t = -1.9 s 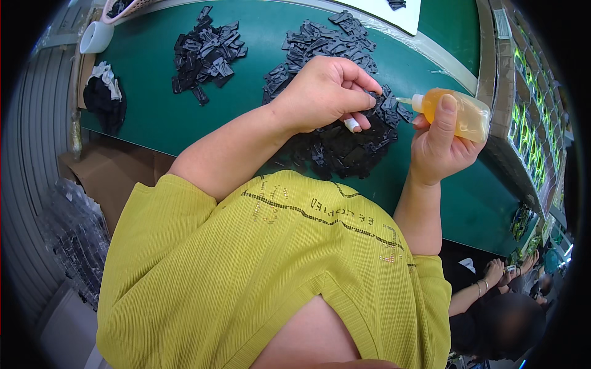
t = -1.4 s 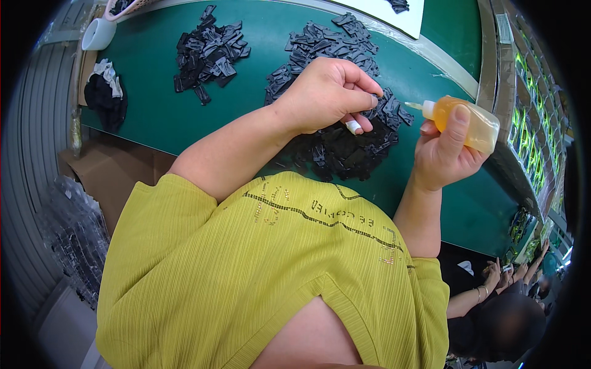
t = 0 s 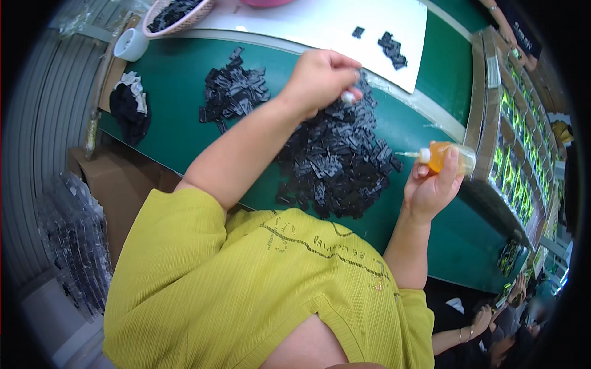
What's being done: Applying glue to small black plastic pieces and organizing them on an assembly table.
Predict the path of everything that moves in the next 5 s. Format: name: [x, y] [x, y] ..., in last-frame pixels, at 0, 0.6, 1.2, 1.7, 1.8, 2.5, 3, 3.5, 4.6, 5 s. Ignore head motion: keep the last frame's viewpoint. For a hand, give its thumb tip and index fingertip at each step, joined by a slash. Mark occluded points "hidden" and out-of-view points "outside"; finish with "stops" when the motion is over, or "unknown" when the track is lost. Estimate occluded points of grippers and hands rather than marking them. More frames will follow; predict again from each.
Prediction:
squeeze bottle of amber glue: [449, 159] [449, 159] [444, 158] [432, 160] [431, 159] [444, 160] [423, 160] [454, 163] [445, 162] [449, 164]
small black plastic piece: [357, 78] [358, 33] stops
small black plastic piece: hidden hidden [332, 88] [373, 148] [373, 148] [369, 150] [368, 152] [361, 105] [344, 31] [344, 31]
small black plastic piece: hidden hidden hidden hidden hidden hidden hidden hidden [265, 67] [371, 150]
left hand: [358, 76]/[358, 70] [248, 20]/[246, 20] [330, 98]/[335, 85] [370, 150]/[371, 142] [371, 151]/[372, 143] [370, 149]/[371, 142] [372, 148]/[372, 141] [359, 103]/[359, 96] [262, 67]/[255, 61] [368, 148]/[360, 141]
right hand: [457, 152]/[448, 149] [457, 152]/[447, 147] [452, 149]/[443, 146] [422, 149]/[434, 147] [422, 148]/[433, 146] [446, 150]/[440, 148] [417, 150]/[423, 148] [460, 153]/[451, 151] [450, 153]/[443, 150] [452, 155]/[445, 153]

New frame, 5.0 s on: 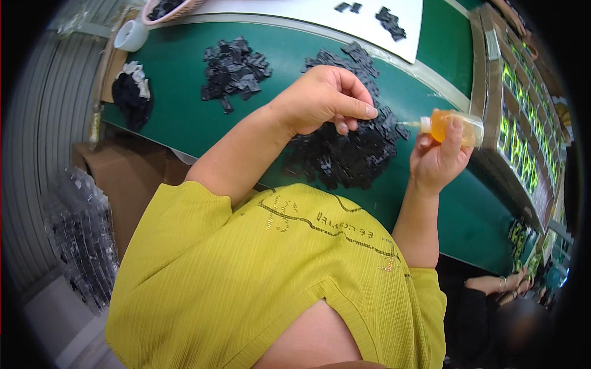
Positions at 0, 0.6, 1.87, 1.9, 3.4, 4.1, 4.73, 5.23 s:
squeeze bottle of amber glue: [455, 128] [442, 126] [431, 125] [431, 125] [447, 128] [438, 127] [433, 124] [429, 127]
small black plastic piece: [375, 113] [380, 117] [377, 121] [377, 121] [327, 6] stops
small black plastic piece: hidden hidden hidden hidden [255, 46] [375, 119] stops
left hand: [372, 113]/[363, 107] [378, 121]/[378, 112] [380, 116]/[377, 108] [381, 116]/[377, 107] [255, 40]/[251, 40] [372, 121]/[373, 114] [373, 123]/[374, 116] [373, 115]/[373, 111]
right hand: [458, 119]/[450, 118] [433, 115]/[441, 114] [422, 116]/[429, 115] [421, 116]/[428, 115] [448, 117]/[443, 116] [428, 116]/[436, 115] [423, 114]/[434, 112] [421, 117]/[426, 116]

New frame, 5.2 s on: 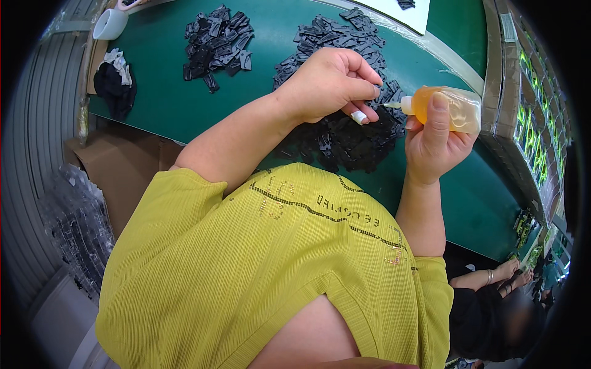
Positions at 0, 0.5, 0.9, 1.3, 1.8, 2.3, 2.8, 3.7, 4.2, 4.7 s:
squeeze bottle of amber glue: [445, 109] [437, 106] [472, 110] [467, 109] [469, 111] [466, 108] [474, 118] [453, 111] [458, 114] [447, 111]
small black plastic piece: [378, 97] [358, 32] outside outside outside stops
small black plastic piece: hidden hidden hidden hidden hidden [247, 6] [379, 89] [382, 103] [380, 105] [366, 40]
right hand: [437, 96]/[441, 95] [425, 94]/[436, 92] [477, 100]/[470, 100] [471, 100]/[464, 99] [475, 100]/[465, 98] [471, 96]/[461, 96] [480, 109]/[469, 105] [444, 98]/[449, 97] [462, 105]/[454, 101] [442, 99]/[443, 96]

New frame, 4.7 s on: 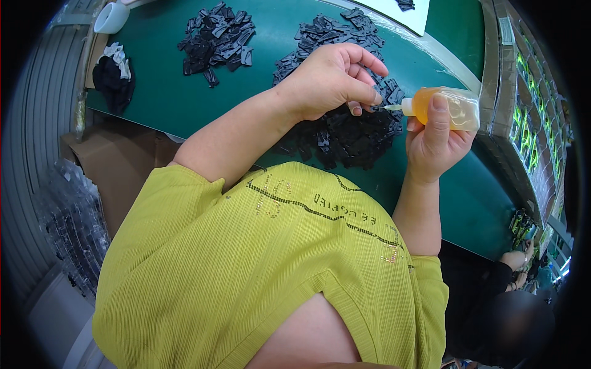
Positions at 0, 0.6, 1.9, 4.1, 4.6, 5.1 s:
squeeze bottle of amber glue: [444, 109] [469, 112] [470, 114] [469, 108] [484, 114] [518, 161]
small black plastic piece: [366, 40] outside hidden hidden hidden hidden
small black plastic piece: hidden hidden [385, 84] [376, 82] outside outside
right hand: [439, 96]/[441, 94] [476, 103]/[466, 99] [474, 103]/[464, 101] [470, 98]/[460, 96] [494, 109]/[482, 106] [536, 168]/[523, 152]

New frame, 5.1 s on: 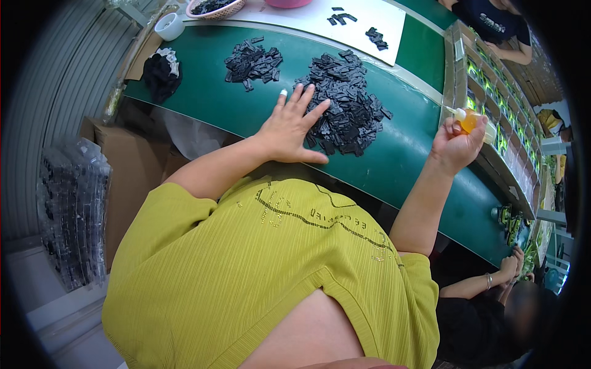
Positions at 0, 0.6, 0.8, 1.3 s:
squeeze bottle of amber glue: [473, 124] [472, 195] [470, 205] [460, 210]
large pile of black plastic pieces: [340, 103] [351, 98] [353, 101] [345, 103]
left hand: [323, 155]/[324, 98] [350, 67]/[339, 41] [353, 79]/[352, 56] [361, 82]/[372, 67]
right hand: [487, 120]/[474, 116] [484, 195]/[473, 188] [480, 202]/[472, 197] [467, 206]/[462, 206]

